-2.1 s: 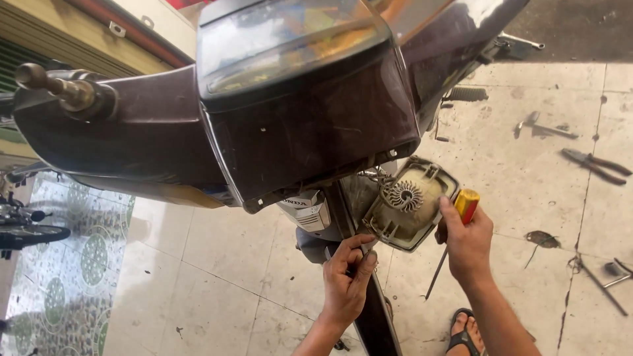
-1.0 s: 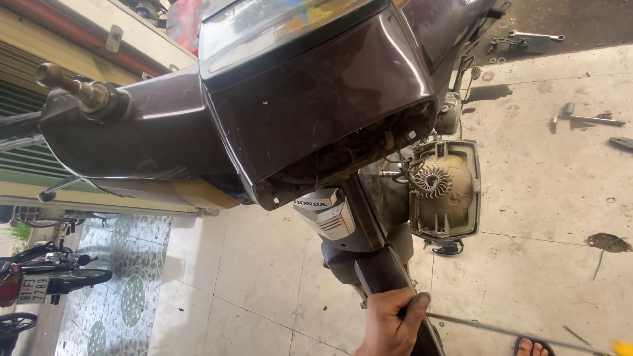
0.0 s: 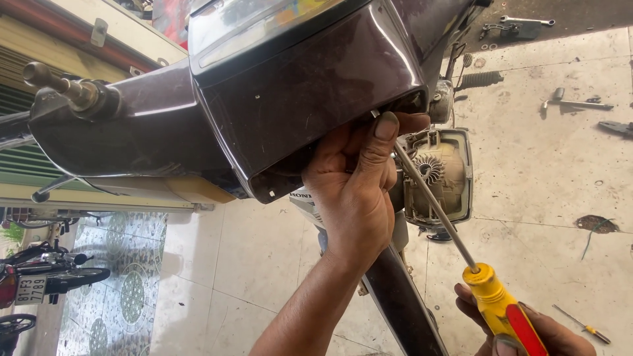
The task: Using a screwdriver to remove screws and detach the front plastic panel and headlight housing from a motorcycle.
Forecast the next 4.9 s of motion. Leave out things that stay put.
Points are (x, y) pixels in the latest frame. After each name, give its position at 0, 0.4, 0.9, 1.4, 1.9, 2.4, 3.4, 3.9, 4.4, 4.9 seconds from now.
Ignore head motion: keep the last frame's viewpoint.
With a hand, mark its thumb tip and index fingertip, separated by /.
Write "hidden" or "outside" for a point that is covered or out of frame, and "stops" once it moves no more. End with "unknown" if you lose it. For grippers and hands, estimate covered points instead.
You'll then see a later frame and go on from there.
yellow and red long screwdriver: (458, 242) (468, 245) (480, 261) (493, 301) (492, 353) (439, 292) (471, 236) (491, 233) hidden hidden
left hand: (388, 130)/(399, 135) (401, 131)/(407, 143) (408, 132)/(412, 131) (403, 149)/(401, 138) (367, 146)/(360, 138) (306, 92)/(297, 92) (334, 97)/(336, 114) (333, 103)/(337, 121) (379, 169)/(389, 145) (409, 301)/(464, 294)
right hand: (504, 334)/(506, 306) (512, 318)/(536, 303) (523, 346)/(503, 302) outside/(501, 322) outside/(470, 316) (418, 254)/(401, 265) (364, 146)/(370, 147) (401, 191)/(410, 173) (620, 147)/(561, 144) unknown

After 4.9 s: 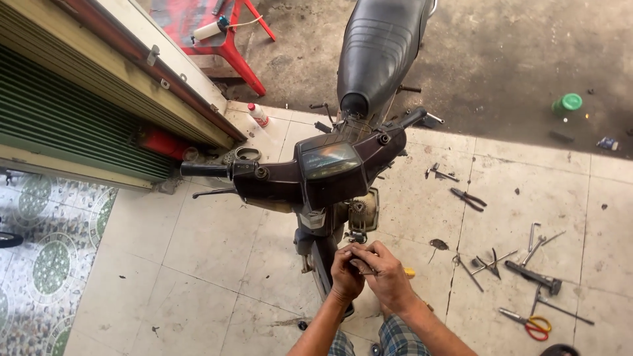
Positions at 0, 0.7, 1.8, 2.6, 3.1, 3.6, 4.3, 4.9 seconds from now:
yellow and red long screwdriver: (384, 273) (352, 306) (326, 248) (336, 248) (336, 246) (317, 253) (320, 254) (331, 252)
left hand: (348, 252)/(360, 250) (353, 252)/(357, 261) (325, 219)/(318, 197) (327, 222)/(321, 203) (328, 223)/(322, 202) (328, 225)/(322, 205) (330, 225)/(323, 206) (330, 228)/(322, 211)
right hand: (357, 263)/(352, 249) (349, 323)/(345, 318) (330, 287)/(329, 269) unknown

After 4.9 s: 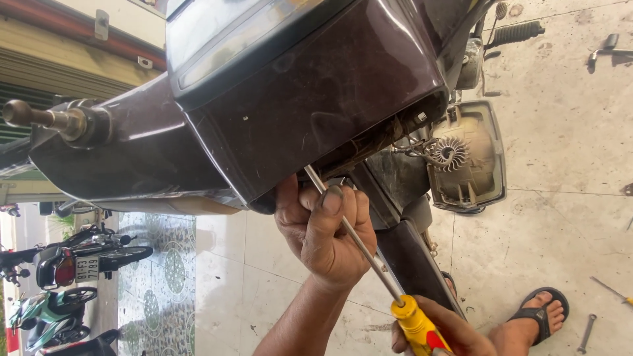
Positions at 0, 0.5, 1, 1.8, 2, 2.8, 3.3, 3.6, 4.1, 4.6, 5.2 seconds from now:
yellow and red long screwdriver: (381, 275) (382, 280) (386, 281) (377, 295) (392, 301) (419, 311) outside outside outside (495, 305) (570, 318)
left hand: (333, 201)/(293, 149) (338, 215)/(287, 152) (343, 218)/(291, 150) (345, 215)/(298, 146) (346, 204)/(301, 142) (329, 192)/(316, 222) (314, 159)/(323, 177) (298, 143)/(319, 144) (312, 126)/(325, 149) (337, 141)/(340, 168) (342, 140)/(341, 171)
right hand: (417, 352)/(408, 303) (426, 301)/(396, 321) (431, 302)/(401, 316) (399, 349)/(389, 324) (417, 353)/(404, 332) outside/(463, 342) outside outside (380, 311)/(386, 301) (405, 282)/(465, 295) (474, 263)/(508, 300)

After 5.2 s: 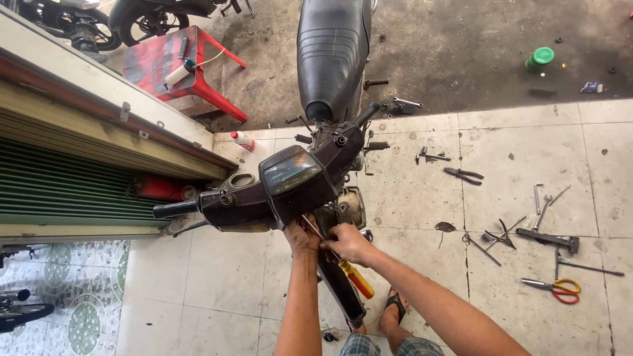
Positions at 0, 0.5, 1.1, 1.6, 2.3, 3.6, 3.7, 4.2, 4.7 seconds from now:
yellow and red long screwdriver: (336, 255) (382, 287) (479, 344) (468, 316) (429, 276) (288, 80) (272, 105) (250, 116) (243, 110)
speedometer cluster: (291, 172) (291, 172) (291, 172) (291, 172) (291, 172) (291, 172) (291, 172) (266, 166) (271, 161)
left hand: (294, 214)/(292, 223) (294, 209)/(291, 215) (293, 207)/(293, 219) (302, 204)/(305, 216) (425, 273)/(427, 269) (242, 170)/(255, 164) (241, 171)/(252, 166) (254, 160)/(247, 177) (245, 166)/(240, 183)
right hand: (322, 246)/(326, 250) (370, 286)/(379, 288) (466, 331)/(473, 341) (460, 300)/(464, 311) (422, 251)/(415, 257) (268, 91)/(265, 100) (260, 110)/(255, 117) (239, 133)/(242, 134) (232, 128)/(236, 130)

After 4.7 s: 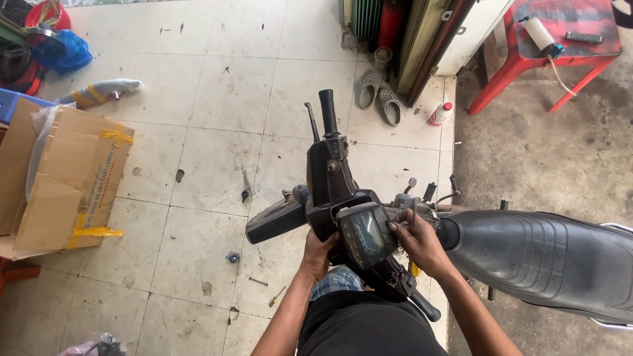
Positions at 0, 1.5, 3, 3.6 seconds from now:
yellow and red long screwdriver: (414, 242) (429, 289) (404, 303) (410, 306)
speedometer cluster: (367, 235) (400, 268) (389, 264) (392, 265)
left hand: (346, 234)/(332, 219) (407, 240)/(413, 223) (424, 276)/(423, 268) (416, 289)/(414, 283)
right hand: (391, 226)/(391, 226) (414, 282)/(405, 277) (397, 289)/(390, 278) (404, 289)/(397, 283)

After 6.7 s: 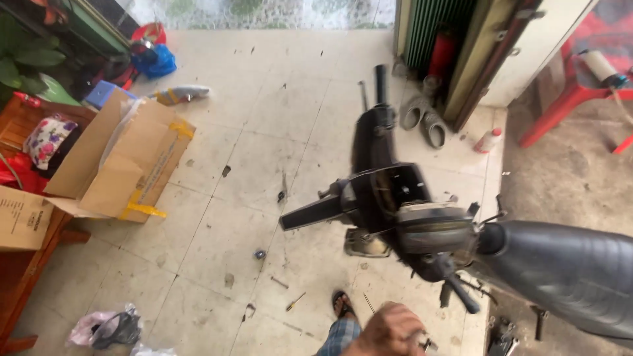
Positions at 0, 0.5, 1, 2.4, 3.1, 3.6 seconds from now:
yellow and red long screwdriver: hidden (270, 278) (277, 217) (303, 151) (341, 171) (389, 140)
left hand: (419, 331)/(416, 329) (224, 269)/(236, 269) (234, 209)/(239, 209) (355, 58)/(356, 72) (455, 163)/(438, 156) (473, 145)/(455, 147)

